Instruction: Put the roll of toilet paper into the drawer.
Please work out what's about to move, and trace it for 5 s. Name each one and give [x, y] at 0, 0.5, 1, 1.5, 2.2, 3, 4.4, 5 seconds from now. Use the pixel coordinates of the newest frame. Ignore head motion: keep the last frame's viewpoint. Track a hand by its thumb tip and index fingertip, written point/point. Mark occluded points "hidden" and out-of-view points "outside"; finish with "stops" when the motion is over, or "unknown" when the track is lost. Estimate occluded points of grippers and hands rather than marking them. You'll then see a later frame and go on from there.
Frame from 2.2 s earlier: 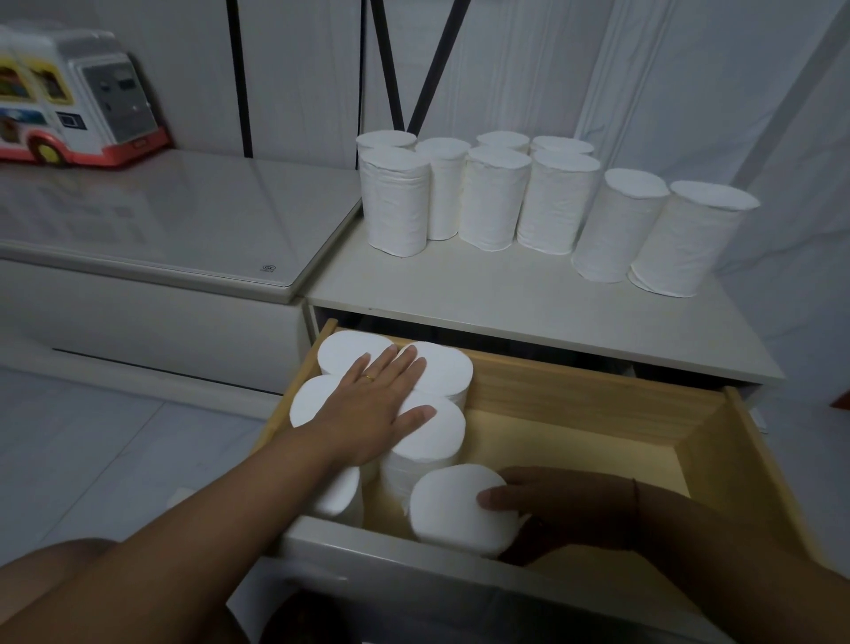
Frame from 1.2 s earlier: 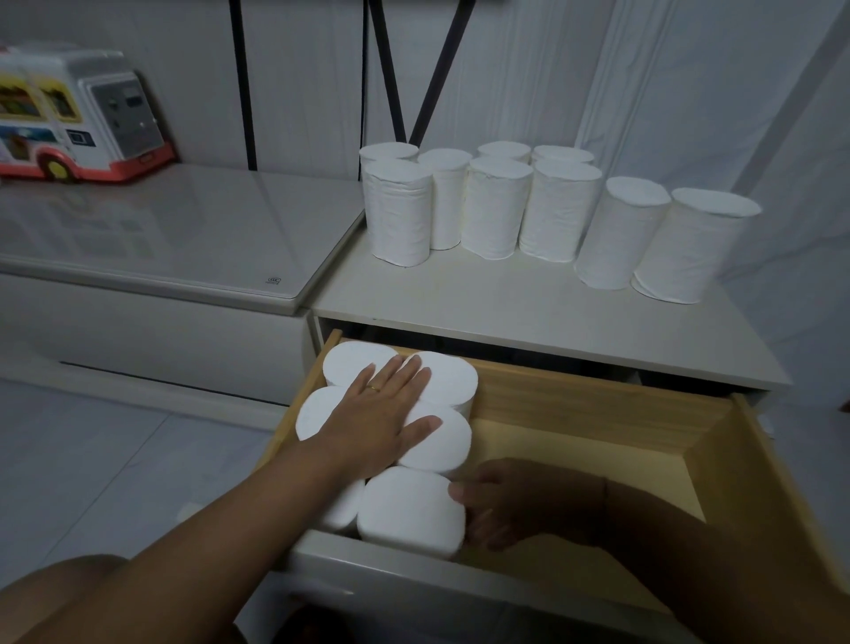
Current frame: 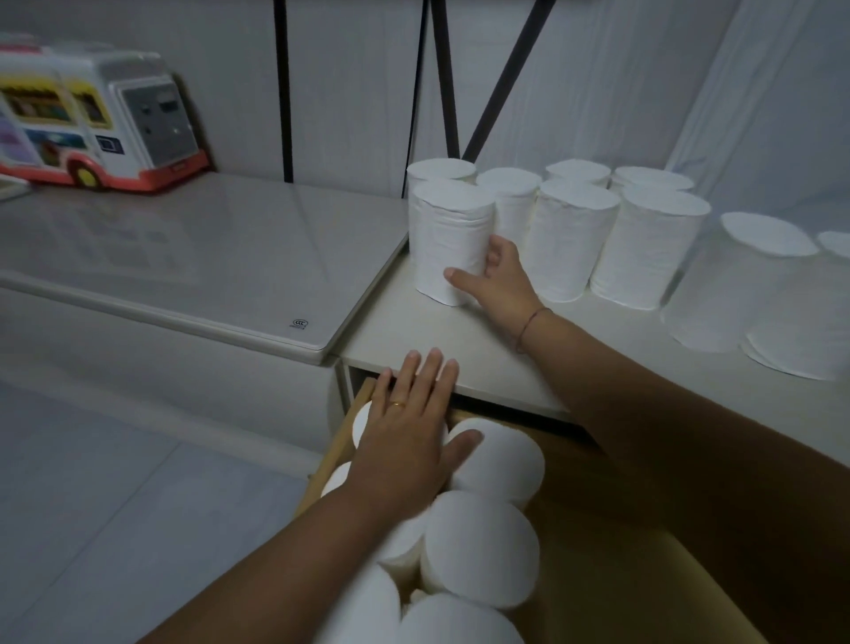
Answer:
white toilet paper roll: [452, 243] [417, 250] [425, 252] [509, 313] [639, 544] [627, 588] [606, 547] [589, 525]
left hand: [478, 425]/[453, 350] [479, 425]/[453, 350] [479, 425]/[453, 350] [478, 440]/[455, 365] [528, 531]/[526, 452] [533, 540]/[526, 453] stops
right hand: [444, 272]/[483, 240] [396, 261]/[461, 208] [394, 258]/[456, 207] [473, 334]/[534, 256] [611, 596]/[646, 468] [620, 639]/[640, 476] [615, 536]/[608, 506] [596, 504]/[587, 505]

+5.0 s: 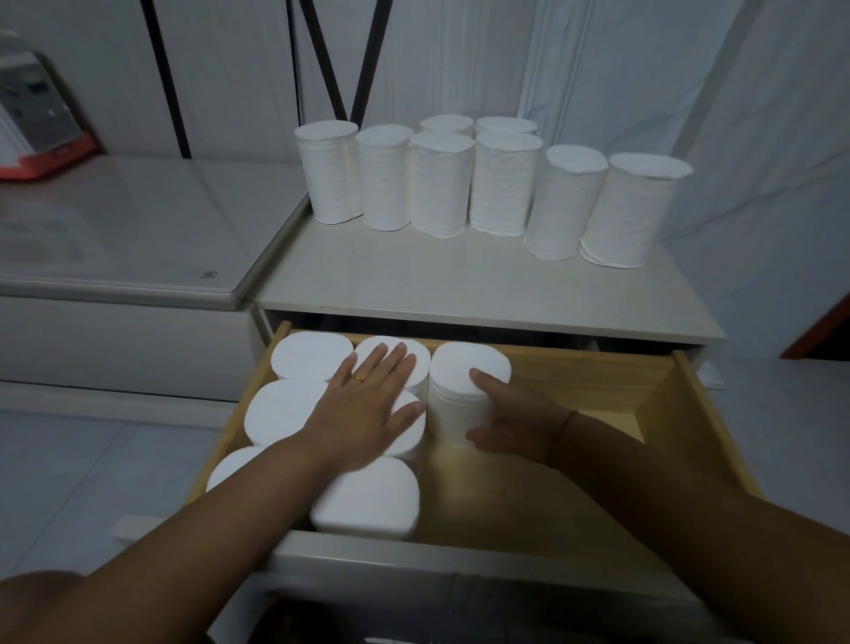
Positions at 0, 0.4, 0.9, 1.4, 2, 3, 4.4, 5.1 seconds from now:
white toilet paper roll: [466, 393] [487, 377] stops
white toilet paper roll: [632, 210] [632, 210] [632, 210] [623, 207] [618, 223] [540, 404] [505, 454] [466, 451]
left hand: [418, 400]/[416, 348] [450, 387]/[448, 331] [503, 353]/[494, 301] [504, 360]/[493, 305] [504, 359]/[494, 306] [479, 398]/[472, 344] [461, 403]/[459, 351] [456, 401]/[458, 351]
right hand: [467, 374]/[471, 385] [520, 336]/[539, 323] [610, 230]/[680, 203] [589, 217]/[664, 186] [587, 238]/[648, 201] [529, 448]/[545, 366] [512, 425]/[513, 430] [475, 424]/[480, 450]

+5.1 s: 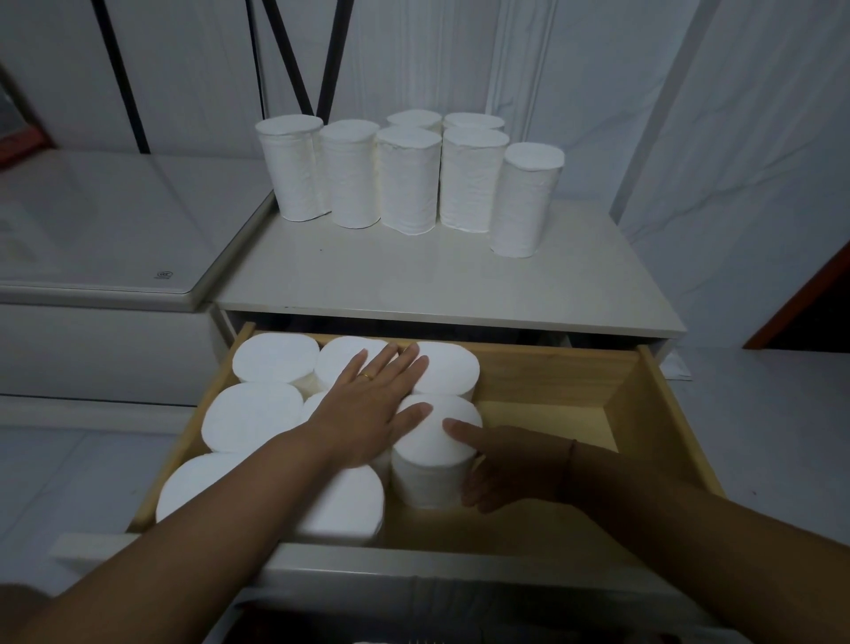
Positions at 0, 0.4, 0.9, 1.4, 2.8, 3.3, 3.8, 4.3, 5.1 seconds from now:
white toilet paper roll: [525, 199] [525, 199] [526, 198] [522, 201] [512, 419] [517, 439] [511, 510] [472, 514] [435, 510]
left hand: [424, 400]/[426, 350] [437, 384]/[433, 327] [446, 338]/[438, 289] [446, 345]/[438, 291] [439, 410]/[435, 355] [440, 409]/[435, 355] [437, 409]/[434, 355] [437, 409]/[434, 354] [432, 385]/[425, 330]
right hand: [443, 422]/[450, 448] [507, 293]/[518, 292] [510, 210]/[564, 175] [500, 213]/[545, 178] [514, 457]/[508, 366] [507, 410]/[502, 390] [517, 492]/[514, 494] [484, 494]/[483, 511] [463, 429]/[478, 447]

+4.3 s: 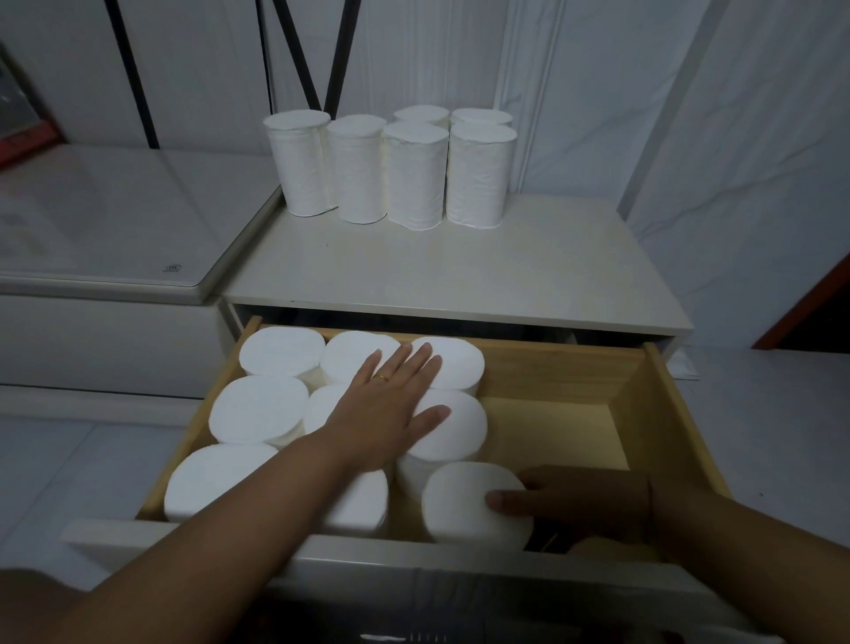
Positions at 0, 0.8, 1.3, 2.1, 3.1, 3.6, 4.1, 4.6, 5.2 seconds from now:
white toilet paper roll: [475, 509] [439, 504] stops
white toilet paper roll: [479, 175] [479, 175] [479, 175] [475, 183] [550, 357] [538, 415] [546, 414] [525, 393] [519, 390]
left hand: [442, 404]/[439, 350] [437, 380]/[430, 325] [431, 325]/[423, 281] [430, 327]/[421, 285] [461, 398]/[455, 344] [460, 398]/[455, 344] [468, 398]/[466, 348] [491, 401]/[487, 349] [491, 398]/[487, 346]
right hand: [488, 489]/[486, 506] [468, 424]/[482, 442] [477, 212]/[510, 196] [456, 194]/[498, 179] [543, 405]/[552, 329] [542, 453]/[541, 379] [559, 414]/[553, 409] [531, 382]/[530, 378] [520, 378]/[518, 381]

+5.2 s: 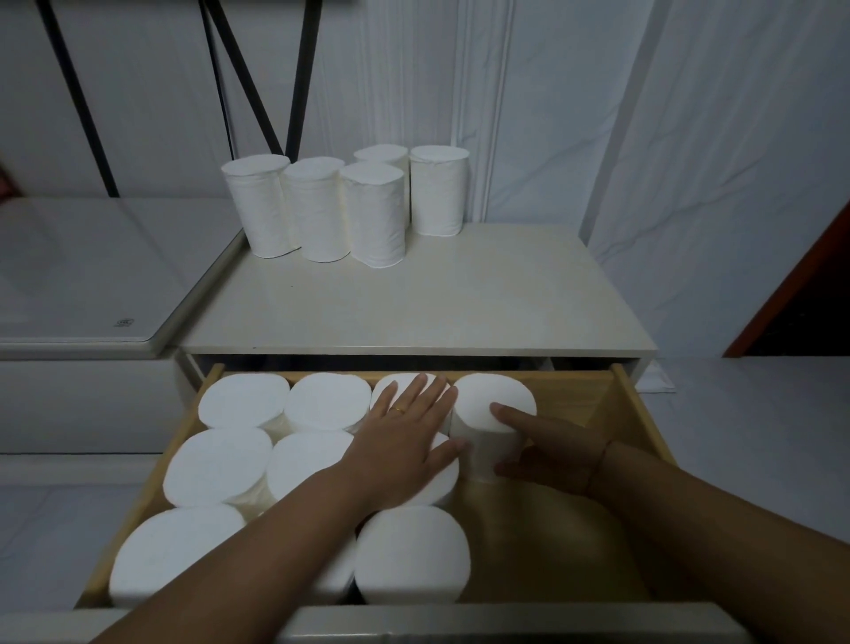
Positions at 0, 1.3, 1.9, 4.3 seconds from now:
white toilet paper roll: [373, 215] [373, 214] [417, 259] [560, 502]
left hand: [461, 436]/[456, 380] [395, 354]/[387, 308] [413, 385]/[401, 328] [488, 451]/[488, 397]
right hand: [490, 412]/[491, 413] [355, 222]/[397, 199] [405, 275]/[442, 238] [582, 503]/[558, 469]

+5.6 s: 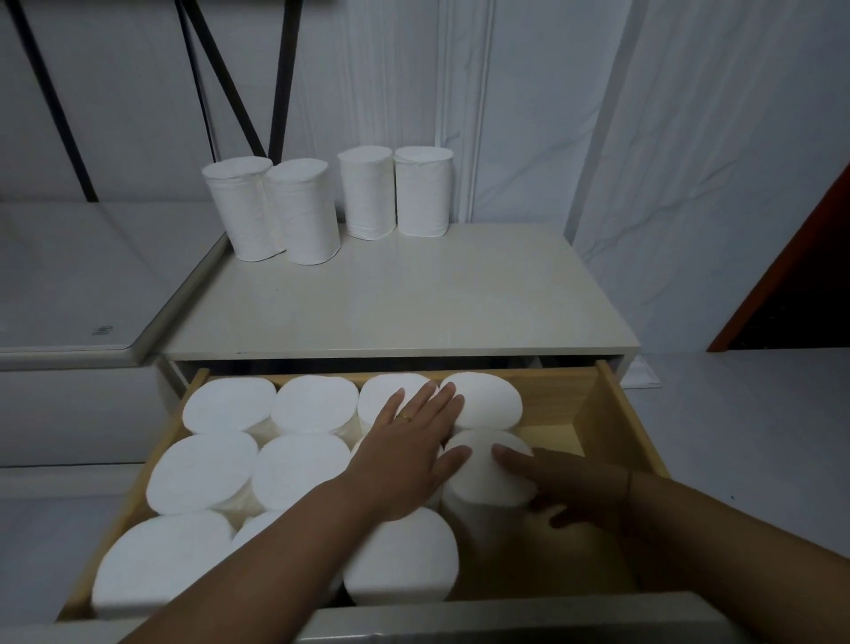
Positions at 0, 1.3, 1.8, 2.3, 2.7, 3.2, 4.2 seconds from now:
white toilet paper roll: [304, 211] [302, 210] [302, 211] [321, 238] [403, 285] [580, 372] [566, 470]
left hand: [464, 443]/[462, 389] [314, 325]/[313, 292] [314, 324]/[313, 291] [322, 341]/[314, 303] [377, 390]/[369, 336] [495, 434]/[487, 369] [530, 475]/[531, 412]
right hand: [492, 446]/[501, 459] [292, 233]/[339, 201] [279, 226]/[327, 185] [303, 261]/[340, 206] [385, 316]/[418, 239] [561, 424]/[575, 322] [549, 460]/[539, 401]

